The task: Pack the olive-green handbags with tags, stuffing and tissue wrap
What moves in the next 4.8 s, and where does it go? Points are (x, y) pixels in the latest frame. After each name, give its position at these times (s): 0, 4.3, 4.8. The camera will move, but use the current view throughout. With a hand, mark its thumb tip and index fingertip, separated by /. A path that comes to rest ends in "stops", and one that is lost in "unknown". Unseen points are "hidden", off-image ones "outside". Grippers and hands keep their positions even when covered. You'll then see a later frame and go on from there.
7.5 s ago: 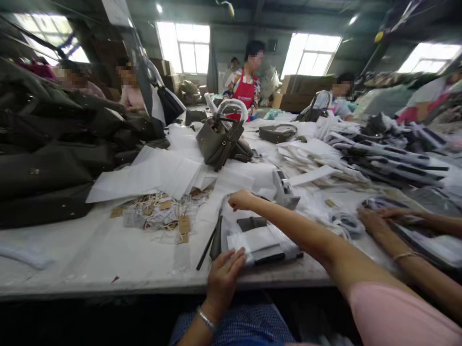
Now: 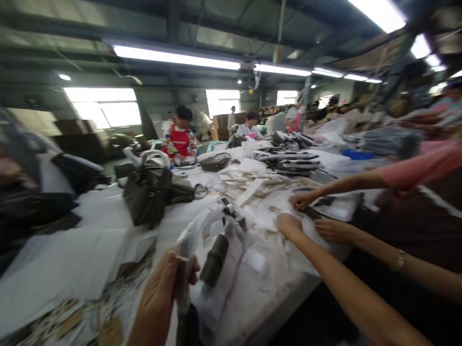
olive-green handbag wrapped in white tissue: (211, 274) (201, 254) (203, 302)
coiled strap in white wrapping: hidden (238, 205) (225, 261)
left hand: (173, 255)/(192, 262) (167, 246)/(188, 256) (179, 249)/(188, 242)
right hand: (274, 221)/(274, 221) (252, 207)/(247, 211) (220, 287)/(218, 261)

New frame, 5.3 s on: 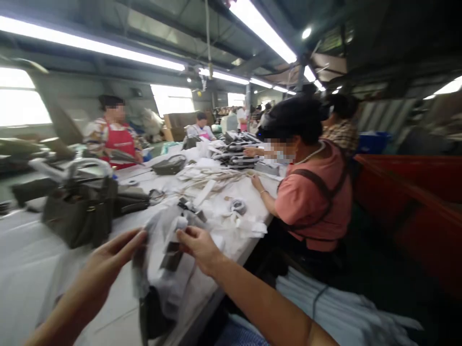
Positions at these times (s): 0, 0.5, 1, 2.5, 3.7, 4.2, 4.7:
olive-green handbag wrapped in white tissue: (165, 274) (161, 282) (164, 276) (121, 297) hidden (73, 345) (90, 322)
coiled strap in white wrapping: (178, 229) (155, 229) (156, 226) (105, 287) hidden outside (67, 285)
strip of clear tape: hidden hidden hidden hidden hidden (199, 220) (196, 283)
left hand: (150, 236)/(148, 232) (148, 236)/(150, 227) (151, 236)/(148, 225) (91, 310)/(89, 301) unknown
right hand: (173, 236)/(172, 234) (155, 233)/(147, 231) (147, 238)/(145, 234) (205, 263)/(203, 263) (183, 235)/(184, 229) (197, 221)/(198, 224) (203, 272)/(198, 270)

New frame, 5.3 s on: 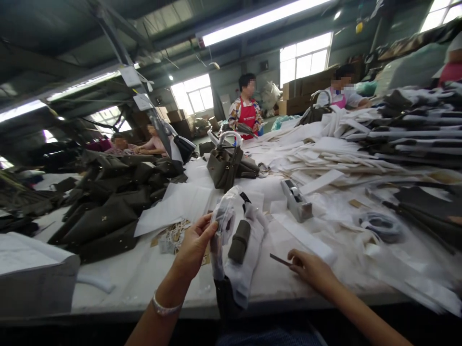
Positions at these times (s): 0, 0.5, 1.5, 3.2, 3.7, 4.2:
olive-green handbag wrapped in white tissue: (237, 252) (237, 257) (231, 253) (234, 226) (235, 236) (236, 247)
strip of clear tape: (279, 259) (239, 233) hidden hidden hidden hidden
left hand: (218, 222)/(220, 214) (226, 227)/(226, 217) (229, 233)/(230, 222) (228, 234)/(223, 227) unknown
right hand: (291, 265)/(288, 263) (244, 237)/(238, 236) (234, 232)/(227, 235) unknown

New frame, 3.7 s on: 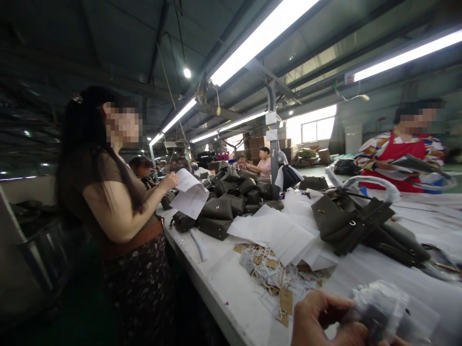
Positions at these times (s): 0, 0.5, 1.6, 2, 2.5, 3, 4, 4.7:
olive-green handbag wrapped in white tissue: (379, 345) outside outside outside outside outside outside outside
coiled strap in white wrapping: (375, 311) (377, 319) (369, 307) (370, 312) (365, 309) (371, 313) (368, 310) (378, 326)

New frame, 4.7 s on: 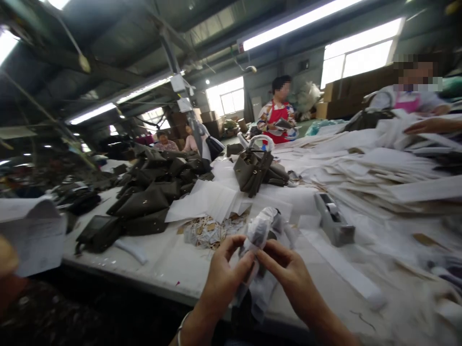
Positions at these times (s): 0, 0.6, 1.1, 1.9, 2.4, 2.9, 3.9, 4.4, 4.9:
olive-green handbag wrapped in white tissue: (261, 266) (260, 250) (260, 248) (260, 254) (258, 257) (254, 265) (259, 267) (255, 267) (257, 264)
coiled strap in white wrapping: (257, 235) (248, 229) (248, 226) (249, 227) (251, 230) (252, 231) (256, 232) (248, 228) (249, 228)
strip of clear tape: hidden hidden hidden (351, 246) (291, 251) (248, 241) (254, 247) (249, 243) (249, 245)
left hand: (248, 253)/(246, 243) (246, 243)/(235, 236) (248, 240)/(237, 235) (247, 242)/(237, 235) (248, 243)/(242, 236) (252, 247)/(247, 239) (255, 255)/(251, 245) (245, 243)/(240, 236) (245, 242)/(240, 235)
right hand: (255, 253)/(248, 242) (342, 213)/(342, 217) (340, 205)/(337, 213) (357, 239)/(357, 248) (305, 256)/(298, 254) (253, 244)/(258, 258) (263, 252)/(258, 253) (257, 249)/(255, 248) (266, 242)/(255, 255)

